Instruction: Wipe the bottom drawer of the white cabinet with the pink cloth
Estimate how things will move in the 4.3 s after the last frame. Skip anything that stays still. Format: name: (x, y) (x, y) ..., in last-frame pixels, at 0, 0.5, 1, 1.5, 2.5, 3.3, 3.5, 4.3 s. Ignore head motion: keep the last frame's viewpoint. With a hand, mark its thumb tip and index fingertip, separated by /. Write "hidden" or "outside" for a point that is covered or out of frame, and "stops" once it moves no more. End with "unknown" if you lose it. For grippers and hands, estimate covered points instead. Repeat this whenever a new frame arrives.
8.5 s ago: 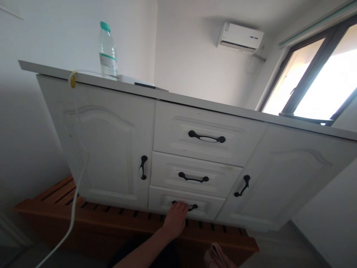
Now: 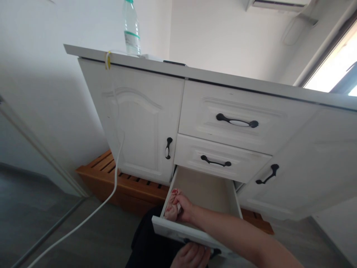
white drawer with black handle: (202, 232) (197, 235) (204, 233) (199, 233) (205, 183) stops
pink cloth: (173, 206) (145, 219) (186, 235) outside (258, 206) (180, 171) (174, 174) (243, 192)
left hand: (203, 257)/(209, 251) (201, 262)/(209, 252) outside/(199, 255) (198, 264)/(208, 254) (197, 197)/(209, 187) (158, 221)/(158, 209) stops
right hand: (167, 202)/(170, 204) (155, 219)/(150, 220) (193, 248)/(184, 243) outside (254, 208)/(269, 203) (172, 178)/(166, 170) (169, 179)/(161, 173) (238, 198)/(231, 196)

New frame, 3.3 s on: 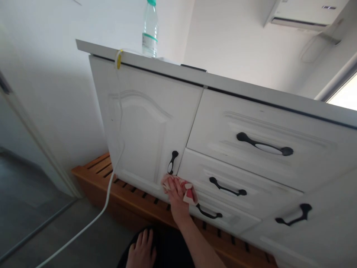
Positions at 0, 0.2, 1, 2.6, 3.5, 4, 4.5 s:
pink cloth: (181, 190) (175, 192) (257, 228) (233, 231) (229, 251) outside outside
left hand: (149, 248)/(151, 231) (148, 248)/(150, 231) (149, 247)/(149, 231) (147, 247)/(148, 232) (144, 256)/(148, 237) outside outside/(227, 267)
right hand: (172, 197)/(166, 186) (168, 199)/(160, 190) (250, 236)/(240, 231) (229, 231)/(226, 224) (231, 262)/(226, 244) outside outside

